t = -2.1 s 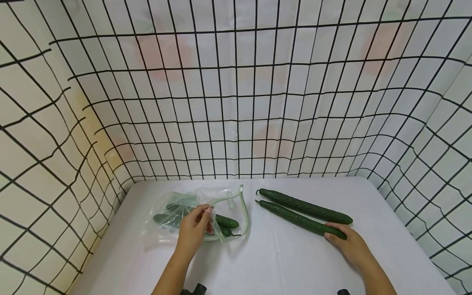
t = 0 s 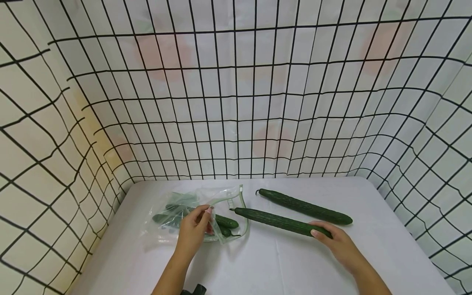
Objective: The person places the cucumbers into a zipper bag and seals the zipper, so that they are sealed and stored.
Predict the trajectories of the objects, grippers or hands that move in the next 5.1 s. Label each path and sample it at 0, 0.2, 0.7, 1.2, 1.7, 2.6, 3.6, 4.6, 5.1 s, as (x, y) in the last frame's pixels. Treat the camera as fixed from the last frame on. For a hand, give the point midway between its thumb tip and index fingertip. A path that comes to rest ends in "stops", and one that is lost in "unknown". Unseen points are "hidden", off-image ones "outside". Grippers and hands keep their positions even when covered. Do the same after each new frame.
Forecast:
long green cucumber: (281, 222) (277, 222) (269, 221) (261, 220) (252, 218) (232, 214) (227, 211) (214, 208) (211, 207)
right hand: (313, 225) (308, 225) (297, 223) (289, 221) (278, 220) (258, 218) (255, 216) (243, 210) (242, 212)

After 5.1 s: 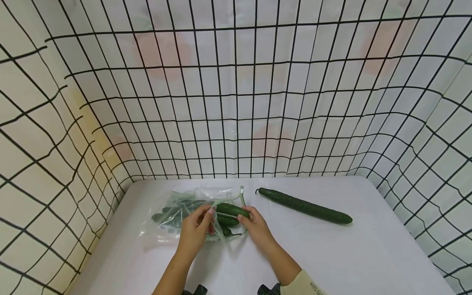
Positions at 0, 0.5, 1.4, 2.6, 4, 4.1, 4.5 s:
right hand: (242, 211) (236, 212) (238, 216) (248, 209) (289, 194) (293, 194) (310, 194)

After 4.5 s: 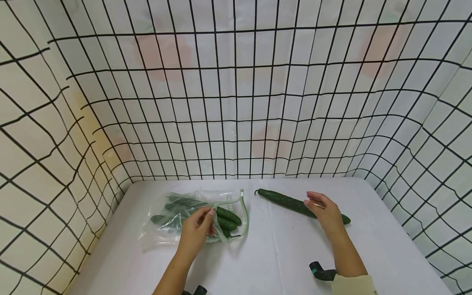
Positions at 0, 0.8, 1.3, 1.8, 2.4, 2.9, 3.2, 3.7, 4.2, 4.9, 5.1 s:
long green cucumber: (303, 207) (303, 207) (300, 206) (301, 204) (301, 204) (301, 208) (302, 213) (295, 224) (282, 232) (264, 235) (259, 234)
right hand: (309, 195) (324, 201) (324, 209) (326, 213) (326, 213) (327, 217) (329, 222) (323, 229) (309, 233) (292, 233) (288, 232)

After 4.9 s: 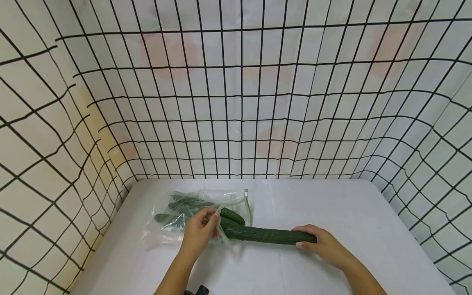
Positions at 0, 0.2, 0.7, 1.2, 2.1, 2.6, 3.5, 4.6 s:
long green cucumber: (268, 236) (263, 235) (258, 234) (253, 233) (227, 236) (228, 241) (216, 236) (208, 236)
right hand: (297, 235) (292, 234) (287, 233) (282, 233) (258, 233) (260, 237) (248, 233) (247, 233)

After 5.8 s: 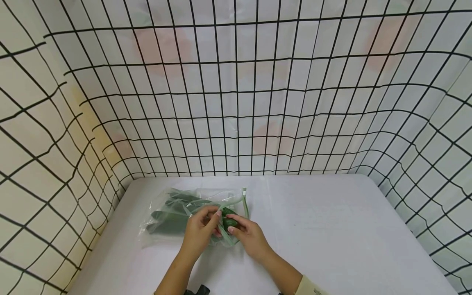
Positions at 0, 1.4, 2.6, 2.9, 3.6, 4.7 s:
clear zipper bag with green print: (195, 216) (196, 218) (207, 215) (215, 217) (221, 209) (238, 197)
left hand: (226, 211) (224, 210) (208, 185) (205, 177) (191, 163) (210, 159)
right hand: (230, 221) (245, 225) (248, 201) (243, 205) (270, 183) (278, 144)

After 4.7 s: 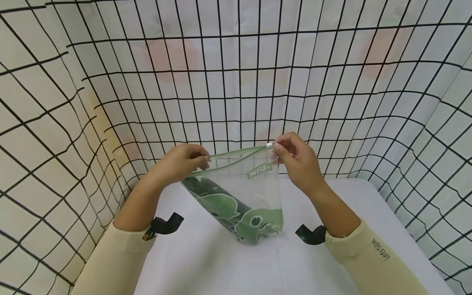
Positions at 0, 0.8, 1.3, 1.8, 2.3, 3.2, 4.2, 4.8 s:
left hand: (214, 159) (253, 158) (261, 156) (261, 157) (258, 159) (234, 167) (208, 169) (199, 172)
right hand: (278, 146) (268, 151) (266, 154) (267, 155) (270, 155) (275, 156) (296, 153) (303, 151)

